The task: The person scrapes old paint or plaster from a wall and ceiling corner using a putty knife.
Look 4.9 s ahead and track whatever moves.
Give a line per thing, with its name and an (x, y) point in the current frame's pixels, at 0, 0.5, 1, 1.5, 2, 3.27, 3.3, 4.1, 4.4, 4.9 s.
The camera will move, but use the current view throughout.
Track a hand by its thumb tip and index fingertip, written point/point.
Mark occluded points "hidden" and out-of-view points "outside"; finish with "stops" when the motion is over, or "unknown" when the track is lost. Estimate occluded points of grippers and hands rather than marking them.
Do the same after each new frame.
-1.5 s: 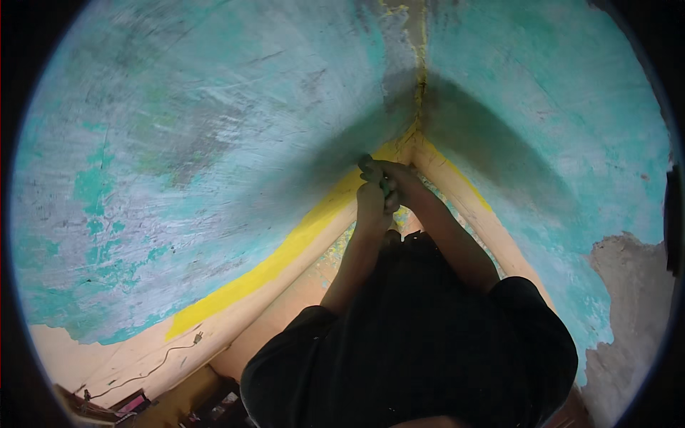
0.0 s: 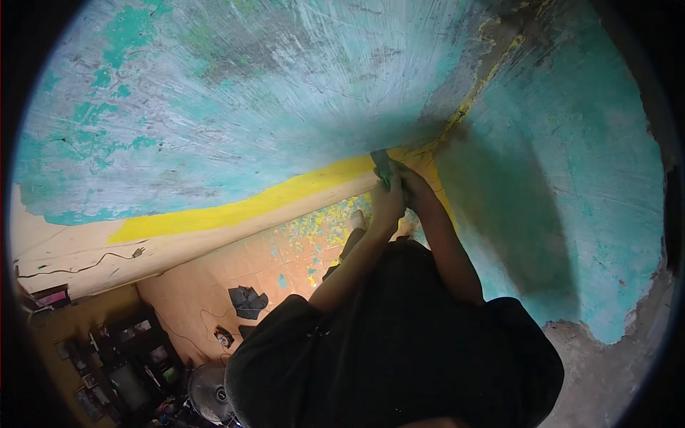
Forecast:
putty knife with green handle: (383, 168) (383, 169) (388, 170) (391, 165) (394, 163) (404, 162) (403, 162) (407, 161) (402, 162) (410, 162)
left hand: (398, 171)/(402, 184) (396, 173)/(400, 184) (393, 171)/(397, 182) (398, 165)/(404, 176) (405, 172)/(409, 181) (413, 165)/(417, 176) (411, 165)/(416, 177) (421, 165)/(424, 179) (416, 164)/(423, 181) (424, 162)/(428, 178)
right hand: (393, 164)/(381, 161) (390, 161)/(381, 161) (389, 163)/(380, 164) (395, 159)/(387, 155) (402, 161)/(393, 155) (408, 158)/(400, 155) (407, 158)/(399, 155) (416, 157)/(407, 155) stops

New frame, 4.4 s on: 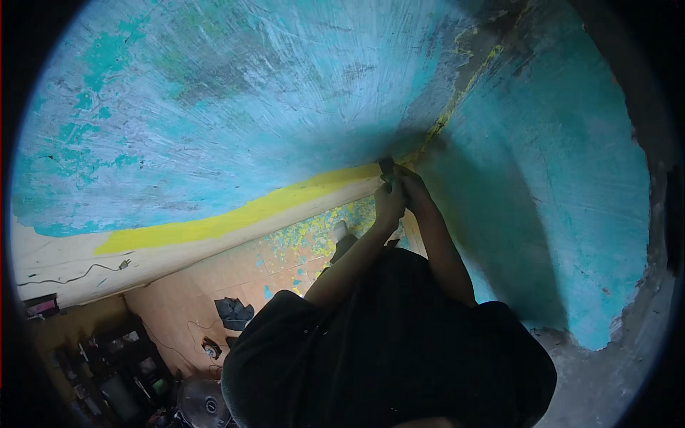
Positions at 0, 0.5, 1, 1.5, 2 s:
putty knife with green handle: (387, 172) (396, 173) (398, 173) (402, 171) (408, 171)
left hand: (401, 175)/(408, 192) (410, 173)/(414, 189) (412, 177)/(415, 190) (417, 166)/(421, 181) (419, 173)/(424, 187)
right hand: (400, 167)/(394, 165) (405, 166)/(397, 165) (407, 167)/(401, 165) (412, 160)/(405, 161) (415, 165)/(408, 163)

